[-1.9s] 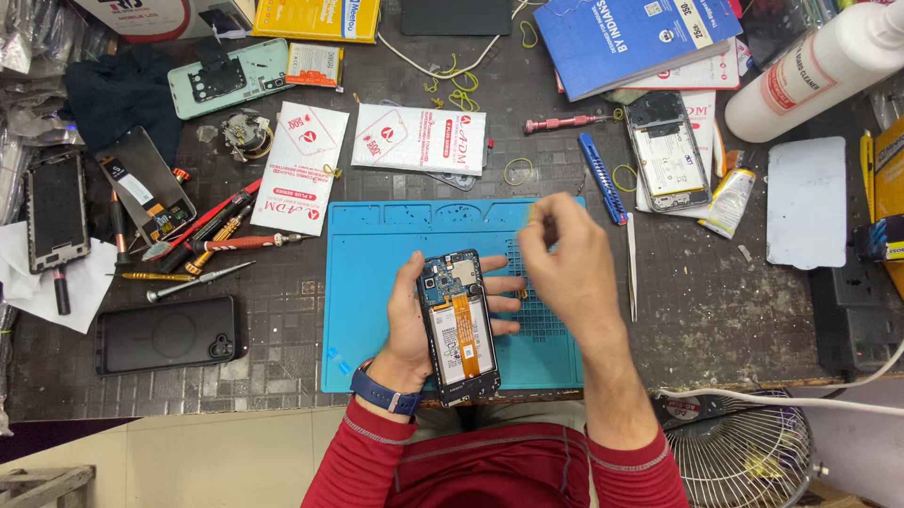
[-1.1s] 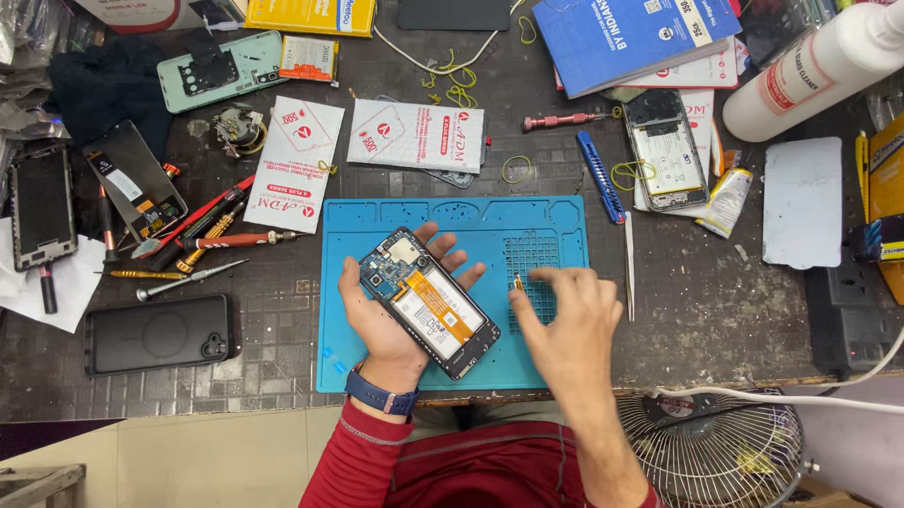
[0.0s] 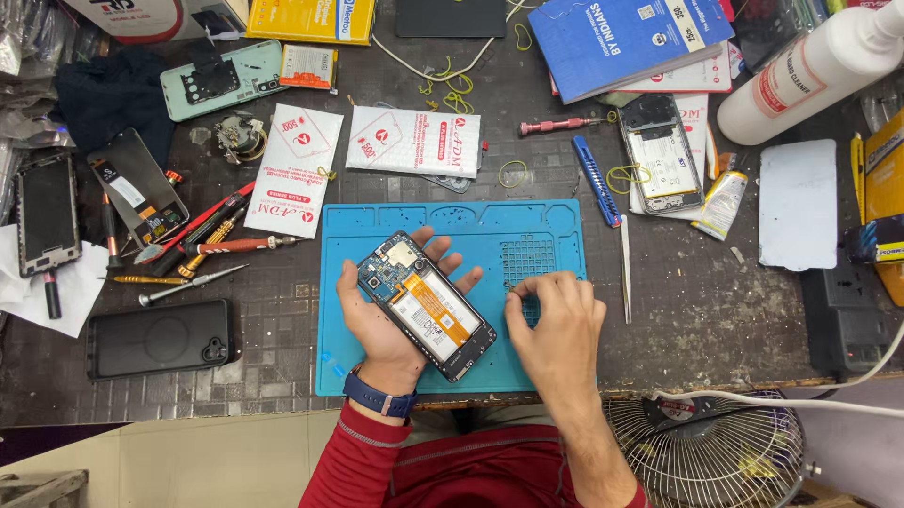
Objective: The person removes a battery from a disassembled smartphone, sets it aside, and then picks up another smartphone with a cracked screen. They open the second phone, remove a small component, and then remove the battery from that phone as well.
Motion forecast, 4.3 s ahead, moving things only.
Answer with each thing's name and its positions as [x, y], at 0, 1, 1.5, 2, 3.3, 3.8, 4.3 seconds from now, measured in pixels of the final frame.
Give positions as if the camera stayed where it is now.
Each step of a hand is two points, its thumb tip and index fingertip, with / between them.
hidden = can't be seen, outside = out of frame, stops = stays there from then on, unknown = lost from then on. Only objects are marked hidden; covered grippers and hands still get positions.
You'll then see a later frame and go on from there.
opened smartphone with exposed battery: [425, 305] [436, 297] [441, 316] [440, 325] [447, 320] stops
small orange flex connector: [514, 291] [664, 273] stops
white padded packet with red print: [414, 141] [414, 141] [414, 141] [414, 141] [406, 131] [404, 119] [415, 112]
left hand: [346, 260]/[425, 231] [369, 273]/[426, 223] [369, 288]/[394, 270] [389, 299]/[375, 289] [454, 166]/[444, 95] [445, 154]/[436, 34] [456, 155]/[478, 67]
right hand: [513, 298]/[524, 292] [588, 287]/[600, 284] [551, 240]/[563, 232] [479, 171]/[488, 116] [466, 174]/[480, 126] [489, 138]/[496, 108] [485, 110]/[487, 115]

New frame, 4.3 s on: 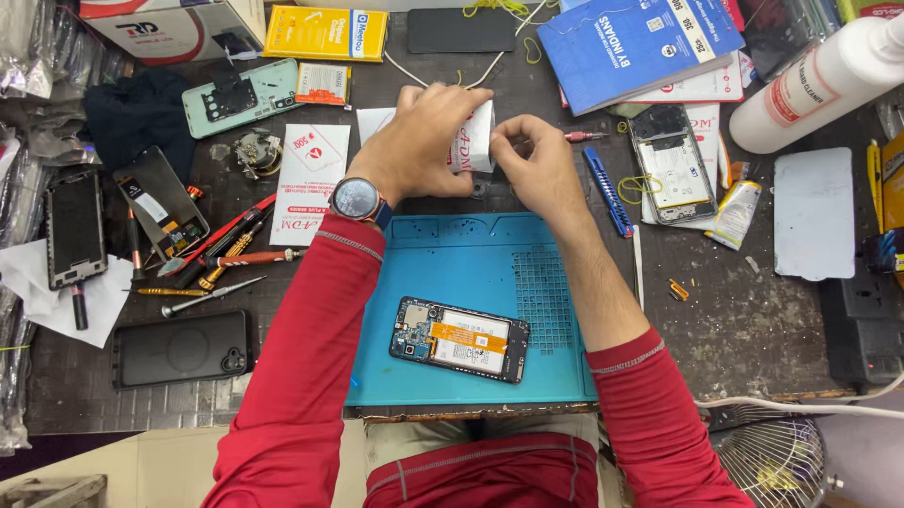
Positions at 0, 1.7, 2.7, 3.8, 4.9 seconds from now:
white padded packet with red print: [424, 140] [409, 117] stops
black replacement screen with orange flex cable: hidden [591, 143] [570, 310] [575, 374] [582, 350]
right hand: [493, 136]/[495, 140] [685, 132]/[659, 132] [656, 299]/[643, 282] [647, 342]/[631, 317] [643, 353]/[659, 338]

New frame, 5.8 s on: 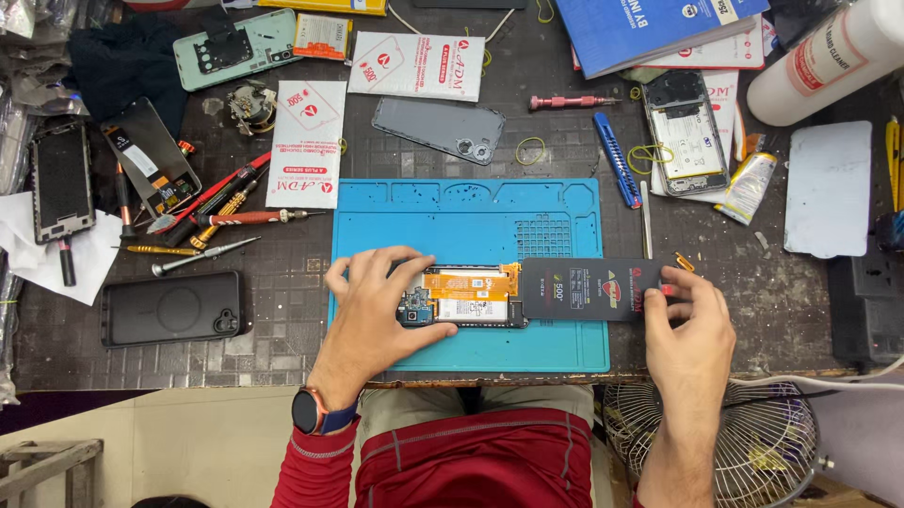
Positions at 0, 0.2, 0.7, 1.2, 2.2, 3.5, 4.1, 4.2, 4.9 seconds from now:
left hand: [454, 336]/[429, 263] [452, 339]/[422, 277] [442, 333]/[420, 312] [450, 333]/[422, 309] [449, 320]/[422, 307] [447, 323]/[408, 287] stops
right hand: [653, 294]/[671, 275] [648, 296]/[670, 277] [549, 307]/[582, 278] [508, 306]/[532, 274] [471, 324]/[490, 288] [446, 291]/[431, 282] [431, 291]/[422, 275] [436, 291]/[425, 277] [428, 290]/[430, 282]

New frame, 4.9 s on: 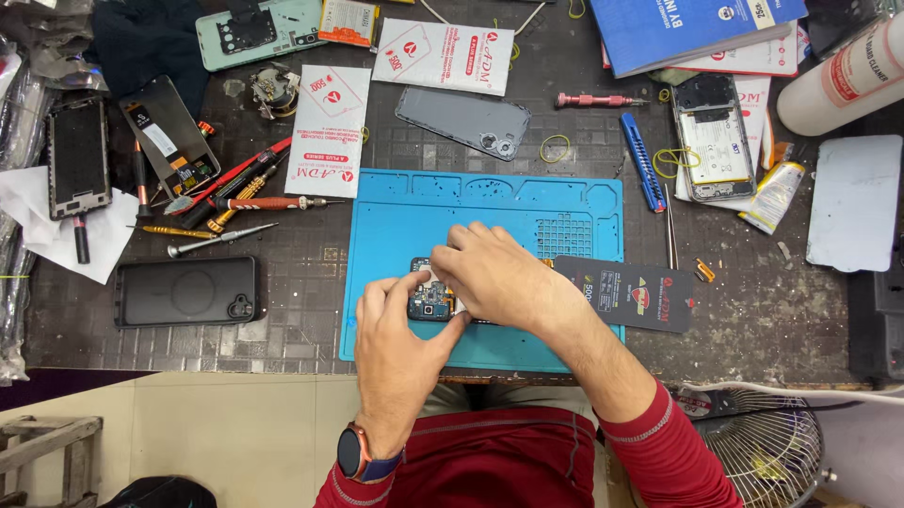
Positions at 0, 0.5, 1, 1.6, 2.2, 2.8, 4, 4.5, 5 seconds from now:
left hand: [463, 318]/[425, 273] [465, 317]/[425, 274] [464, 316]/[426, 273] [465, 317]/[424, 276] [465, 319]/[433, 278] [468, 321]/[451, 292] [501, 353]/[475, 300] [512, 353]/[483, 299] [517, 360]/[492, 307]
right hand: [444, 281]/[446, 272] [448, 279]/[446, 272] [453, 279]/[445, 272] [454, 283]/[444, 272] [511, 295]/[511, 249] [584, 329]/[584, 247] [588, 342]/[594, 255] [596, 344]/[610, 253] [580, 347]/[579, 262]

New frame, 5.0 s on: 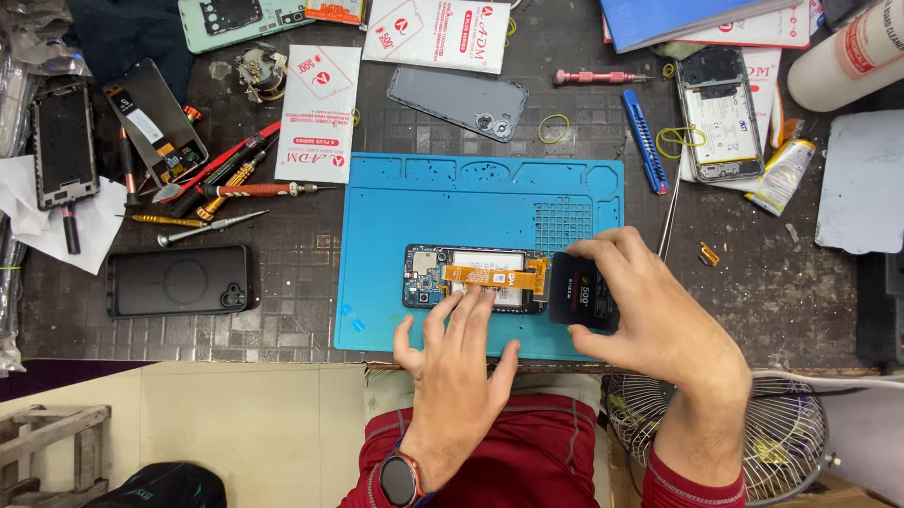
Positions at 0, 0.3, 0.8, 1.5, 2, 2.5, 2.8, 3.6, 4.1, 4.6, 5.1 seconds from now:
left hand: [512, 347]/[486, 294] [509, 343]/[477, 284] [508, 342]/[479, 285] [509, 340]/[476, 283] [506, 339]/[472, 281] [506, 341]/[476, 293] [506, 342]/[475, 293] [505, 343]/[479, 300] [456, 323]/[428, 285] [451, 318]/[425, 281] [450, 317]/[427, 280]
right hand: [576, 333]/[575, 246] [573, 331]/[563, 246] [571, 329]/[562, 246] [573, 327]/[568, 250] [565, 324]/[560, 245] [499, 289]/[447, 272] [502, 289]/[447, 272] [480, 295]/[451, 274] [476, 291]/[444, 268] stops

